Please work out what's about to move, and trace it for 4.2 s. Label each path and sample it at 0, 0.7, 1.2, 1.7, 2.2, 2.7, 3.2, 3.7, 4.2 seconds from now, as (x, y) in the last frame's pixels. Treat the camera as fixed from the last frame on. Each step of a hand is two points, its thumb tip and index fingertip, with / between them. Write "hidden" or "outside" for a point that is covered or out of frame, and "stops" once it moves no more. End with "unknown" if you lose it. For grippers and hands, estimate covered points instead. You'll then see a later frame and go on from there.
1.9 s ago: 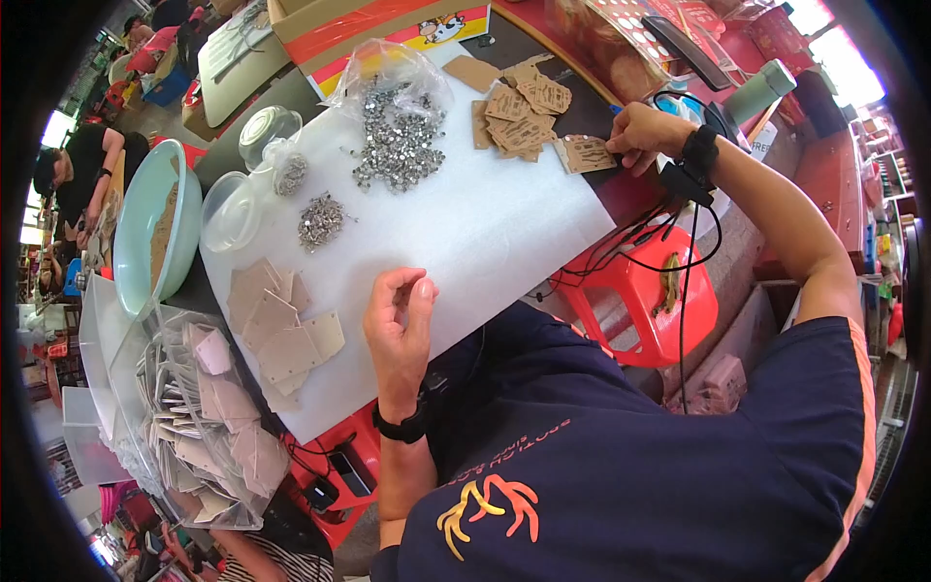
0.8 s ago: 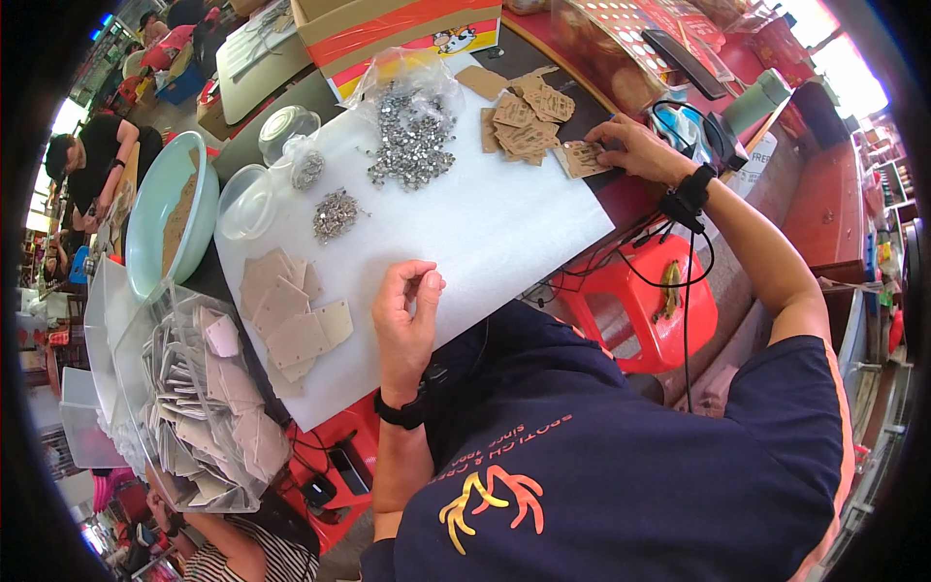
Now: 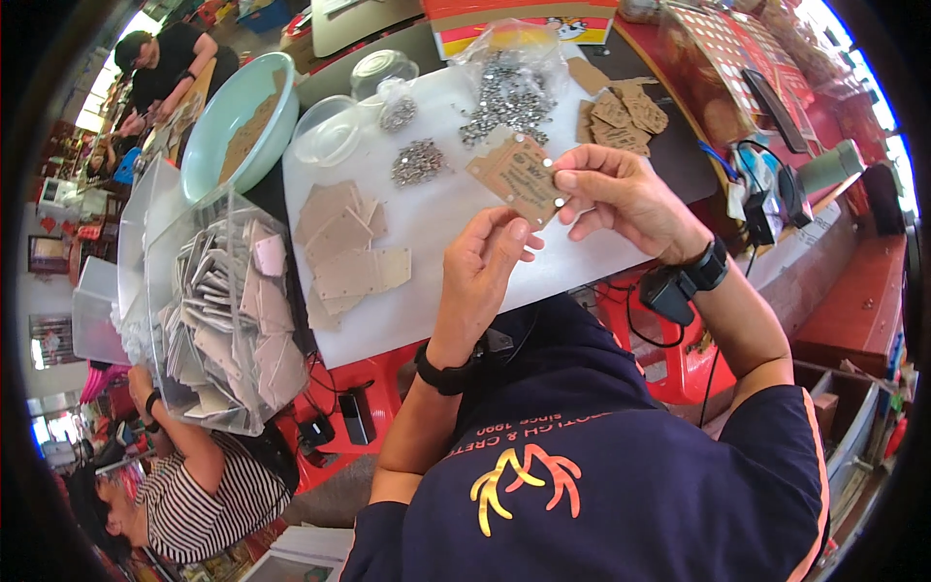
riveted brown and white tag: (518, 176) (463, 175) (467, 181) (498, 240) (510, 254) (529, 262) (583, 196) (692, 161) (683, 166)
left hand: (521, 223)/(530, 217) (492, 221)/(490, 205) (497, 228)/(492, 211) (481, 229)/(470, 193) (479, 240)/(473, 206) (501, 239)/(492, 215) (528, 247)/(523, 227) (499, 246)/(498, 234) (496, 248)/(494, 237)
right hand: (568, 173)/(554, 176) (514, 187)/(506, 191) (508, 196)/(500, 194) (530, 220)/(515, 203) (537, 220)/(520, 213) (544, 226)/(521, 202) (592, 228)/(597, 211) (697, 183)/(698, 192) (692, 184)/(703, 198)

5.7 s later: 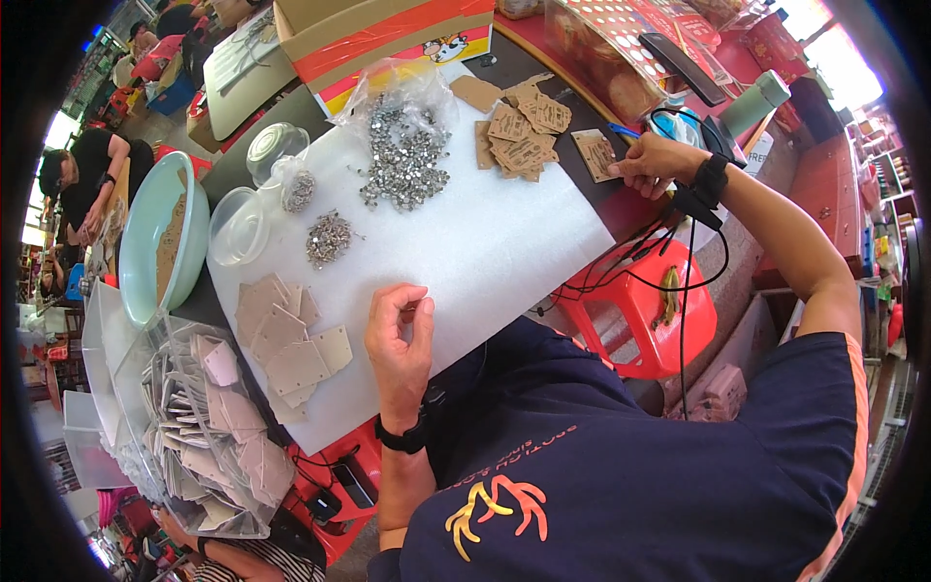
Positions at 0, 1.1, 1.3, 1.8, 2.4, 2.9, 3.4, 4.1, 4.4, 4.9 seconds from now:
riveted brown and white tag: (595, 154) (594, 157) (593, 156) (593, 155) (602, 126) outside hidden hidden hidden hidden
brown printed paper label: hidden hidden hidden hidden hidden hidden (539, 110) (581, 103) (457, 322) (332, 416)
left hand: (427, 304)/(422, 296) (428, 305)/(423, 297) (429, 305)/(424, 296) (430, 304)/(427, 297) (430, 304)/(428, 296) (432, 305)/(427, 296) (435, 307)/(433, 299) (441, 300)/(437, 293) (423, 325)/(413, 296) (322, 416)/(326, 392)
right hand: (610, 170)/(631, 183) (609, 175)/(627, 185) (613, 174)/(628, 186) (603, 171)/(624, 167) (619, 107)/(608, 84) outside (559, 140)/(542, 105) (602, 88)/(594, 84) (475, 293)/(455, 283) (298, 335)/(287, 304)

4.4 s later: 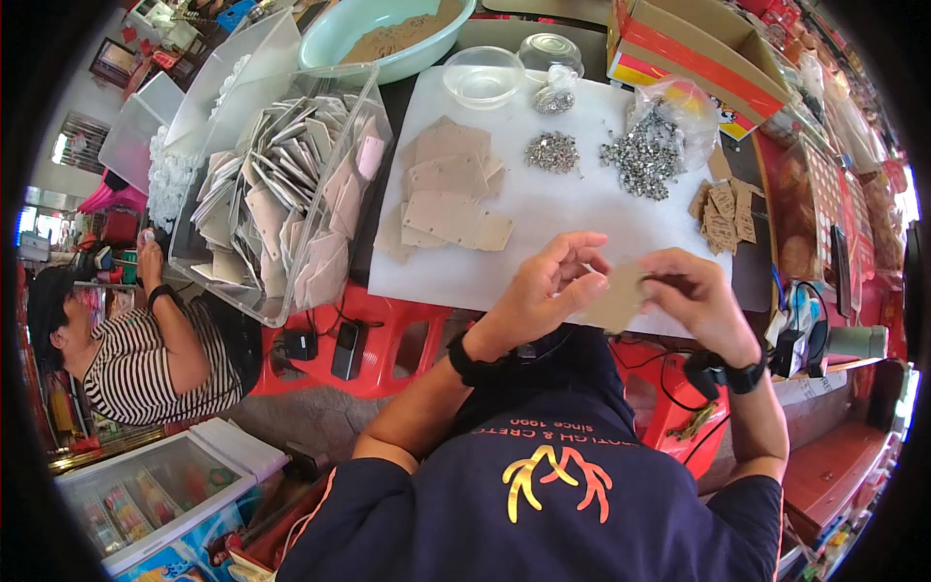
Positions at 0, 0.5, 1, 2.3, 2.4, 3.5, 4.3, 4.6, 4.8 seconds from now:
brown printed paper label: (617, 295) (442, 277) (426, 258) (434, 243) (434, 245) (430, 243) (501, 218) (545, 245) (544, 257)
grey punched backing card: (445, 176) (445, 176) (445, 176) (458, 174) (458, 175) (478, 167) (539, 196) (557, 211) (562, 247)
left hand: (593, 276)/(602, 249) (435, 269)/(454, 255) (423, 249)/(440, 233) (429, 234)/(444, 219) (430, 235)/(444, 219) (421, 233)/(439, 218) (490, 212)/(482, 193) (532, 254)/(544, 254) (532, 266)/(537, 271)
right hand: (647, 287)/(638, 269) (485, 192)/(493, 163) (482, 185)/(490, 156) (484, 189)/(491, 155) (483, 191)/(491, 156) (510, 172)/(514, 159) (576, 216)/(555, 209) (590, 213)/(571, 210) (588, 221)/(561, 224)

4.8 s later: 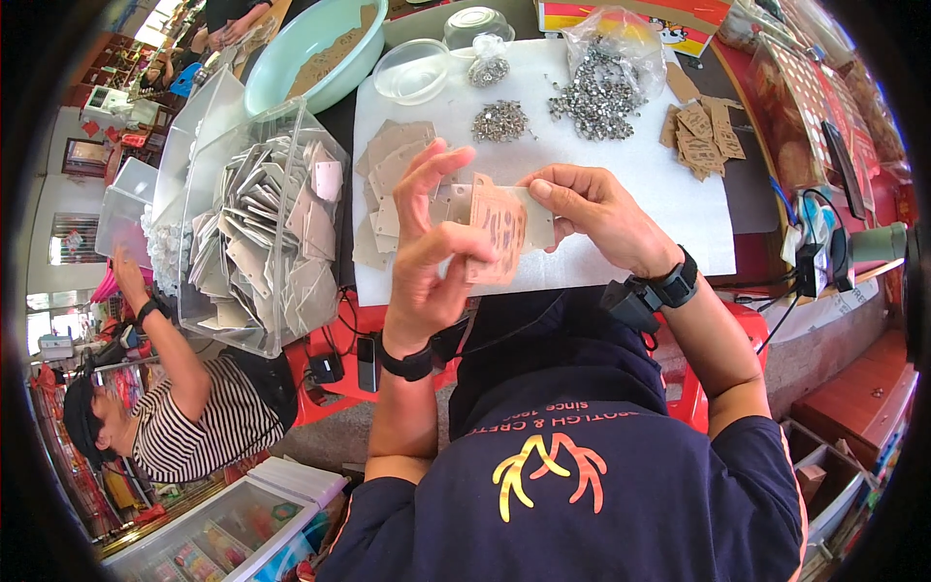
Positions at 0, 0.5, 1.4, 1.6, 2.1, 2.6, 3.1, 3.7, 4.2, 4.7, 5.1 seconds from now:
brown printed paper label: (495, 231) (492, 252) (504, 192) (502, 192) (488, 195) (490, 202) (517, 239) (531, 198) (549, 203) (544, 203) (538, 199)
grey punched backing card: (521, 215) (490, 248) (475, 177) (476, 177) (482, 189) (484, 197) (512, 231) (515, 196) (531, 198) (524, 198) (518, 192)
left hand: (486, 243)/(491, 248) (430, 228)/(468, 178) (453, 179)/(459, 127) (453, 182)/(459, 130) (456, 188)/(461, 134) (465, 187)/(474, 140) (520, 217)/(517, 153) (507, 205)/(512, 195) (503, 201)/(521, 177) (492, 200)/(506, 177) (487, 200)/(495, 175)
right hand: (536, 181)/(515, 193) (524, 227)/(507, 235) (540, 198)/(552, 176) (541, 203)/(555, 180) (521, 207)/(539, 185) (537, 198)/(557, 180) (537, 203)/(531, 200) (565, 185)/(562, 190) (573, 194)/(559, 205) (573, 192)/(549, 209) (564, 192)/(546, 209)

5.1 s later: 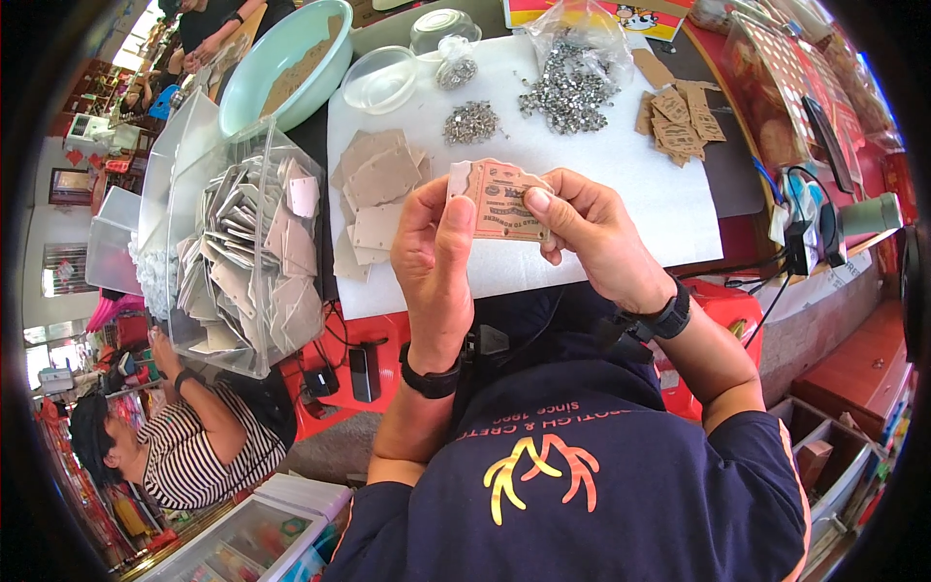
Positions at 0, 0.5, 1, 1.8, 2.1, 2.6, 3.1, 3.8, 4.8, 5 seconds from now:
brown printed paper label: (509, 201) (504, 208) (498, 222) (501, 226) (487, 221) (492, 214) (507, 213) (550, 243) (545, 248) (542, 249)
grey punched backing card: (489, 195) (486, 205) (481, 218) (483, 221) (470, 217) (473, 208) (487, 204) (531, 216) (526, 219) (524, 219)
left hand: (456, 206)/(463, 180) (475, 205)/(480, 186) (468, 213)/(479, 204) (477, 215)/(491, 205) (459, 210)/(471, 202) (462, 207)/(472, 192) (481, 195)/(492, 186) (540, 215)/(540, 209) (540, 226)/(536, 222) (540, 226)/(536, 222)
right hand: (535, 191)/(520, 210) (528, 199)/(520, 215) (531, 149)/(540, 161) (530, 137)/(538, 134) (550, 165)/(549, 161) (547, 159)/(554, 152) (541, 151)/(545, 148) (549, 200)/(547, 205) (551, 206)/(552, 217) (553, 210)/(551, 216)

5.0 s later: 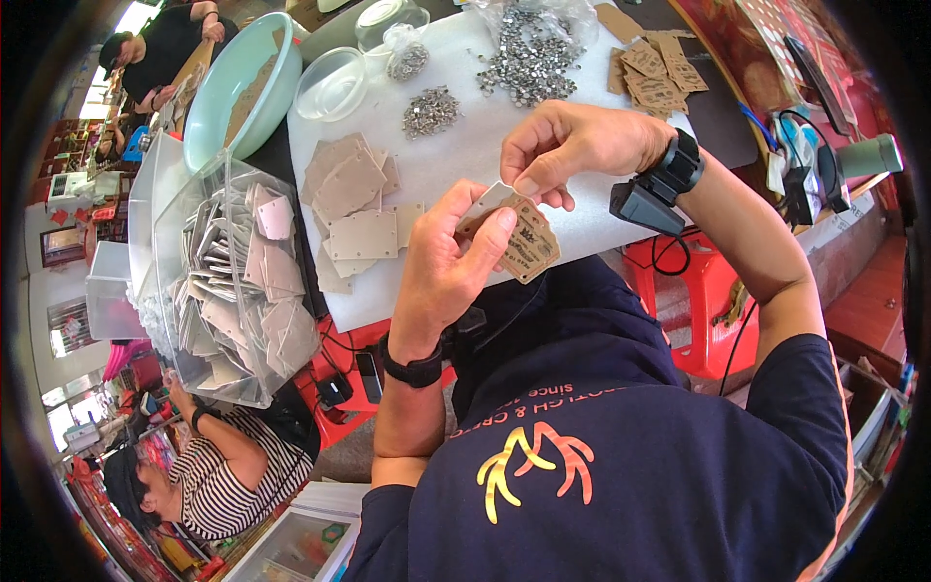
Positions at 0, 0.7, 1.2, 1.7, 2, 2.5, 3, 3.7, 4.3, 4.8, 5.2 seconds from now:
brown printed paper label: (519, 237) (515, 225) (504, 219) (496, 214) (501, 209) (504, 204) (490, 196) (490, 192) (487, 201) stops
grey punched backing card: (495, 208) (491, 200) (487, 199) (479, 192) (481, 190) (484, 186) (473, 182) (471, 182) (460, 188) stops
small silver rivet: hidden (514, 195) (505, 190) (493, 172) (494, 175) (496, 180) (497, 185) hidden hidden hidden hidden
left hand: (512, 214)/(509, 209) (502, 198)/(501, 201) (491, 186)/(489, 194) (481, 173)/(471, 182) (474, 175)/(477, 180) (478, 172)/(480, 169) (469, 167)/(470, 158) (462, 175)/(466, 160) (464, 180)/(463, 164) stops
right hand: (524, 194)/(524, 200) (527, 199)/(518, 187) (514, 196)/(507, 188) (503, 181)/(490, 181) (506, 173)/(486, 172) (505, 176)/(492, 168) (512, 188)/(514, 174) (518, 189)/(524, 188) (523, 147)/(532, 150) (501, 85)/(501, 79) (499, 86)/(502, 79)

